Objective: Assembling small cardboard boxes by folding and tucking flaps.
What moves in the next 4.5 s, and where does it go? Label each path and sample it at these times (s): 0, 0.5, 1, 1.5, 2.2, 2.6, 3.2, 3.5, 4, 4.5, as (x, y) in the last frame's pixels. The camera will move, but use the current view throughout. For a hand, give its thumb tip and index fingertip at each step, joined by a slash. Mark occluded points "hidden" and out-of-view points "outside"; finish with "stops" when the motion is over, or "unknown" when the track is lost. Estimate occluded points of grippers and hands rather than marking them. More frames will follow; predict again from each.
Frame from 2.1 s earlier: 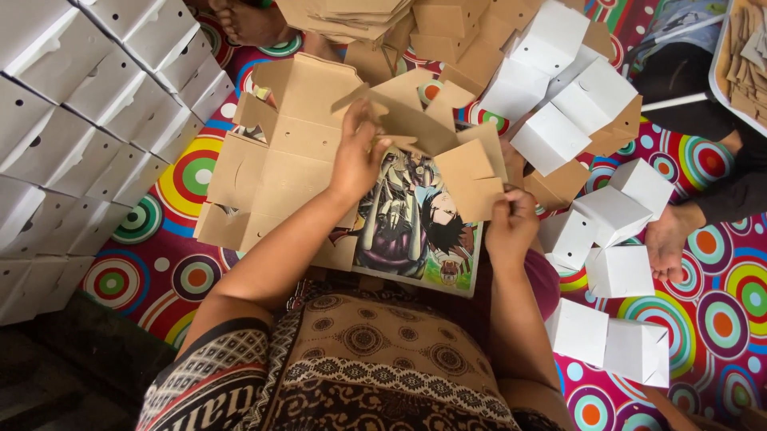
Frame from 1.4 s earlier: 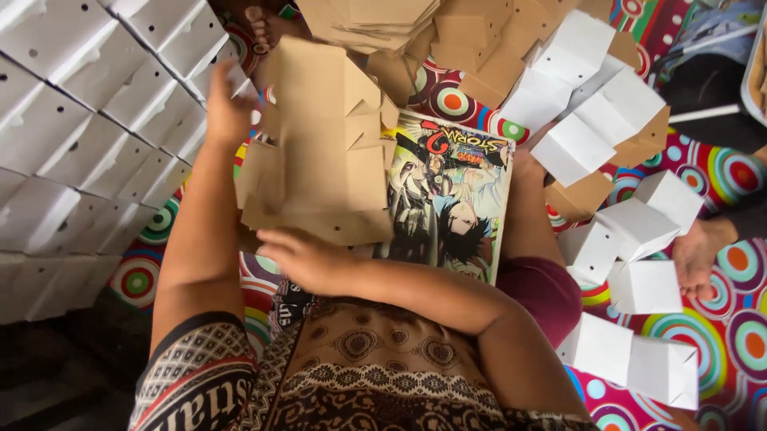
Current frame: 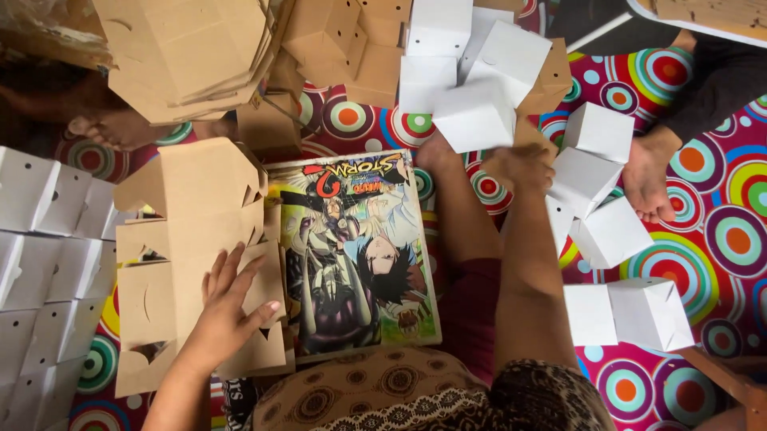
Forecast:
brown cardboard box: (531, 138) (368, 276) (286, 302) (300, 311) (272, 269) (302, 276) (344, 251) (330, 242) (349, 227) (300, 237)
left hand: (278, 309)/(265, 262) (325, 291)/(317, 238) (323, 297)/(266, 258) (311, 314)/(261, 249) (240, 284)/(261, 264) (278, 304)/(285, 280) (332, 333)/(284, 296) (333, 285)/(337, 266) (345, 259)/(340, 261) (171, 183)/(156, 180)
right hand: (486, 136)/(503, 143) (450, 251)/(403, 249) (329, 310)/(327, 267) (372, 286)/(357, 286) (342, 309)/(345, 302) (325, 319)/(345, 314) (338, 300)/(335, 308) (388, 287)/(377, 293) (411, 261)/(409, 267) (376, 379)/(373, 376)

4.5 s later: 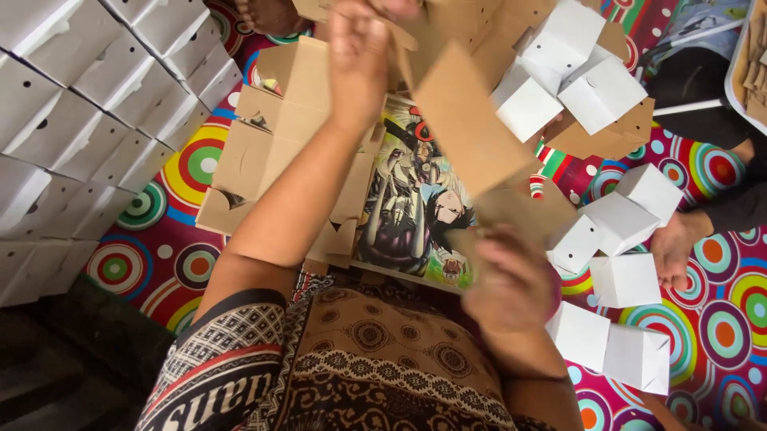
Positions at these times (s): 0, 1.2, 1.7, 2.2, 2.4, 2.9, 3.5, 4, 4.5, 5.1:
brown cardboard box: (467, 126) (308, 139) (296, 142) stops
white cardboard box: (526, 105) (533, 106) (530, 95) (413, 178) (412, 178) (428, 218) (424, 174) (411, 162) (410, 173) (425, 181)
left hand: (378, 31)/(369, 21) (324, 162)/(303, 108) (354, 214)/(340, 158) (415, 237)/(368, 143) (407, 225)/(399, 188) (404, 234)/(403, 185) (375, 189)/(373, 160) (361, 181)/(379, 171) (377, 190)/(376, 166) (424, 234)/(384, 182)
right hand: (486, 269)/(490, 263) (481, 106)/(515, 94) (528, 81)/(582, 89) (563, 116)/(553, 128) (483, 186)/(497, 150) (467, 203)/(460, 205) (491, 201)/(500, 185) (445, 212)/(447, 204) (426, 217)/(436, 218) (448, 210)/(456, 199)

